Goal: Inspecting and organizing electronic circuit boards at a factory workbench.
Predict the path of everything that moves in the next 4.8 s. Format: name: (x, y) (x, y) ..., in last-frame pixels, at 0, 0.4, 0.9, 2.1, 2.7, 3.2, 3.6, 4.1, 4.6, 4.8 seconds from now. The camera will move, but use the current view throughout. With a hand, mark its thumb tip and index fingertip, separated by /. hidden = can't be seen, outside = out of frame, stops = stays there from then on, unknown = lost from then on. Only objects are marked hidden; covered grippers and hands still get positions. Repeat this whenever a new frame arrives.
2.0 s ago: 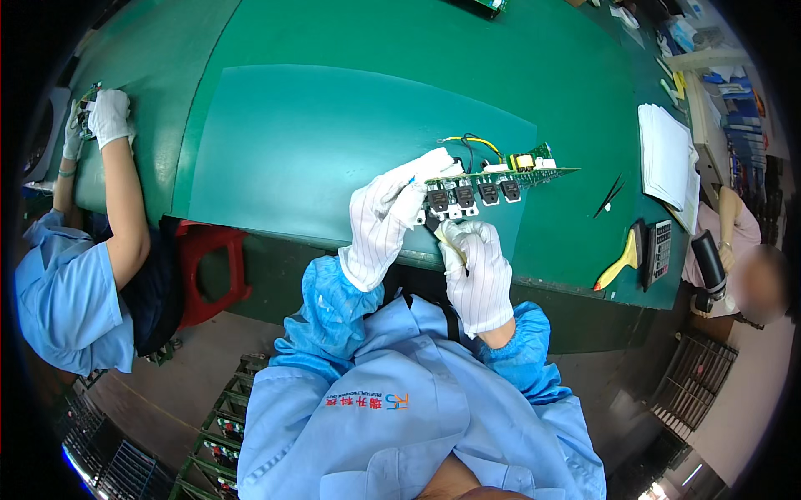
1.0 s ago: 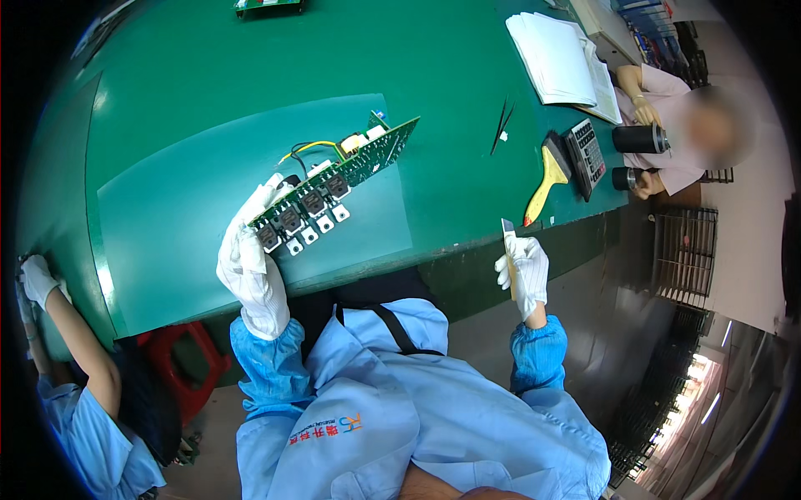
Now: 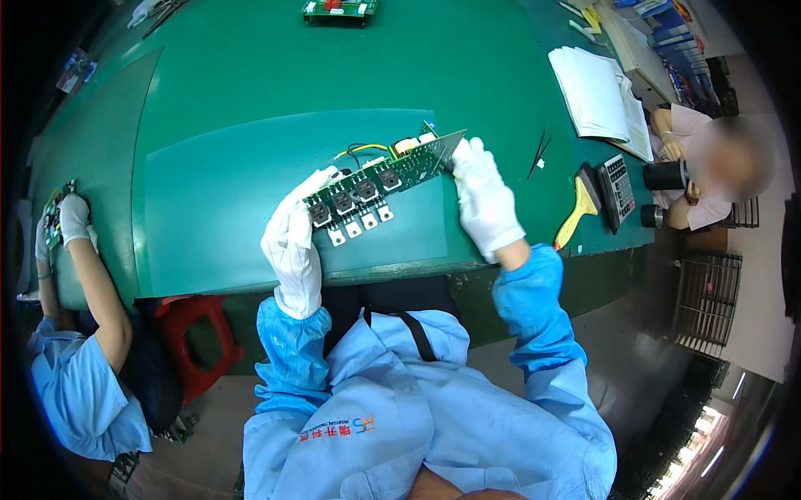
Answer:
green circuit board: (382, 180) (384, 222) (377, 196) (374, 204) (374, 203) (376, 207) (377, 209) stops
flat blade tool with taped handle: (453, 165) (483, 284) (450, 191) (464, 146) (465, 144) (466, 143) (465, 143) (463, 142) (468, 147) (469, 147)
left hand: (297, 206)/(315, 176) (298, 209)/(321, 189) (294, 239)/(319, 192) (288, 189)/(316, 181) (288, 189)/(313, 180) (289, 195)/(309, 185) (288, 198)/(309, 190) (273, 188)/(315, 180) (276, 196)/(311, 189) (274, 197)/(307, 188)
right hand: (471, 179)/(463, 147) (487, 294)/(476, 273) (460, 156)/(431, 139) (453, 145)/(440, 157) (454, 148)/(442, 163) (456, 152)/(444, 156) (456, 149)/(442, 158) (455, 149)/(440, 159) (463, 156)/(443, 161) (464, 157)/(446, 172)

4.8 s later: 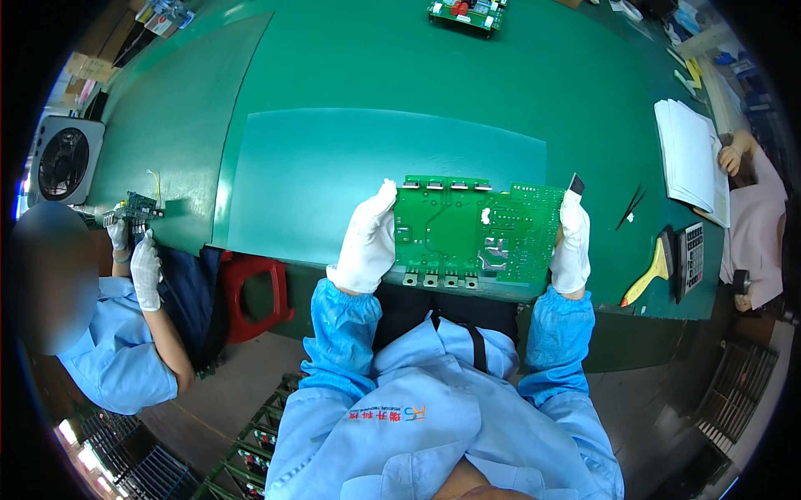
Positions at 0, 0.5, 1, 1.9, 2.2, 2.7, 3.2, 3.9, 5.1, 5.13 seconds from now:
left hand: (381, 187)/(414, 187) (375, 186)/(410, 183) (373, 184)/(405, 180) (370, 182)/(403, 177) (370, 182)/(403, 177) (367, 183)/(397, 176) (368, 180)/(398, 176) (367, 181)/(397, 176) (370, 182)/(405, 175) (370, 182)/(405, 175)

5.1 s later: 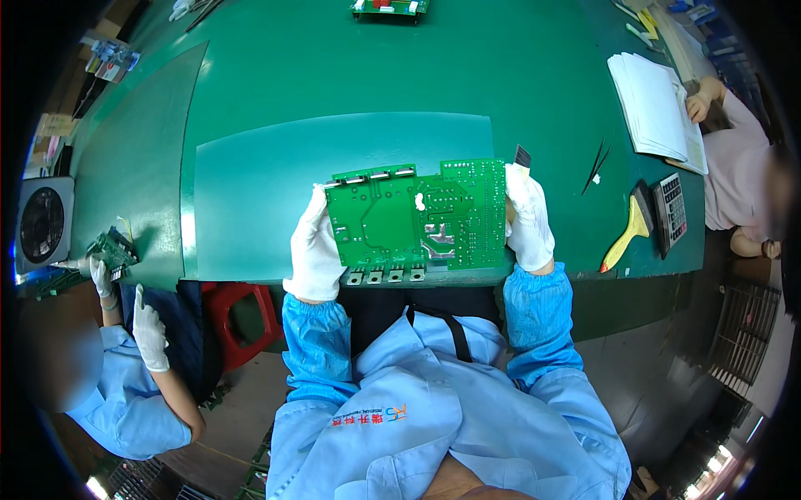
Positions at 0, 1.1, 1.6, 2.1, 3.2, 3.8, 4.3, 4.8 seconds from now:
right hand: (512, 169)/(496, 191) (515, 168)/(493, 187) (513, 170)/(494, 187) (514, 170)/(495, 185) (514, 172)/(492, 176) (514, 168)/(491, 181) stops

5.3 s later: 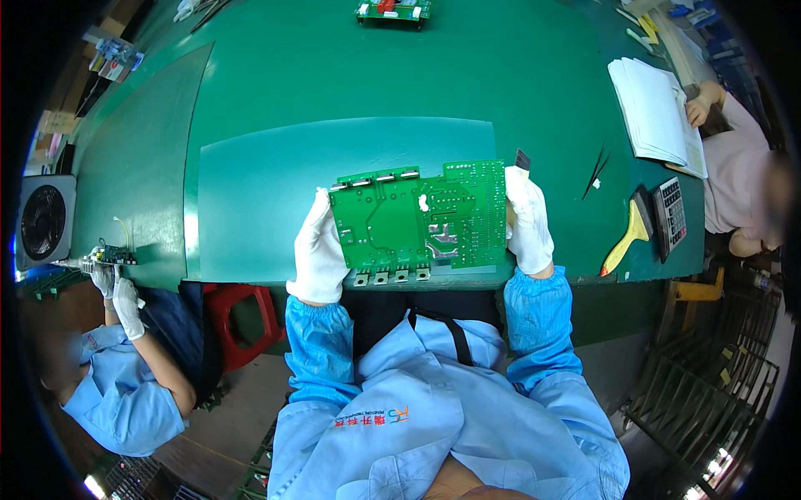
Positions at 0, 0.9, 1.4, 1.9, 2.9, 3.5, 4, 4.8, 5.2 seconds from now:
green circuit board: (422, 219) (300, 165) (252, 185) (240, 204) (244, 193) stops
green circuit board: (394, 9) (394, 9) (394, 9) (394, 9) (438, 209) (460, 219) (462, 225) (444, 217) (444, 217)
flat blade tool with taped handle: (522, 162) (514, 171) (513, 180) (455, 77) (529, 195) (527, 197) (575, 205) (541, 214) (546, 215)
left hand: (315, 194)/(350, 183) (247, 215)/(241, 186) (253, 228)/(264, 198) (277, 272)/(274, 232) (349, 223)/(343, 187) (449, 213)/(436, 203) (446, 219)/(433, 218) (451, 233)/(455, 221) (441, 229)/(449, 203)
right hand: (514, 172)/(492, 189) (498, 163)/(479, 190) (501, 169)/(482, 189) (431, 46)/(418, 50) (513, 189)/(516, 208) (506, 188)/(515, 227) (549, 191)/(535, 204) (503, 217)/(489, 218) (515, 209)/(496, 208)

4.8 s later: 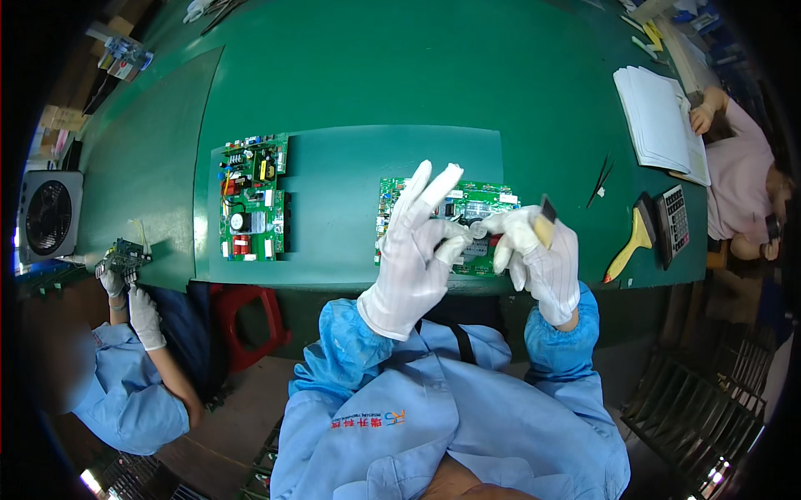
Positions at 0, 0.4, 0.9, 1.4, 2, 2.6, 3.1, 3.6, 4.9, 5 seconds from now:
flat blade tool with taped handle: (544, 222) (549, 224) (524, 229) (538, 218) (545, 212) (546, 207) stops
left hand: (457, 241)/(461, 229) (448, 237)/(455, 211) (452, 235)/(451, 241) (348, 216)/(355, 186) (366, 210)/(395, 190) (357, 214)/(391, 190) stops
right hand: (507, 226)/(494, 227) (519, 218)/(501, 216) (495, 228)/(499, 198) (523, 225)/(525, 214) (528, 203)/(519, 204) (531, 198)/(519, 202) stops

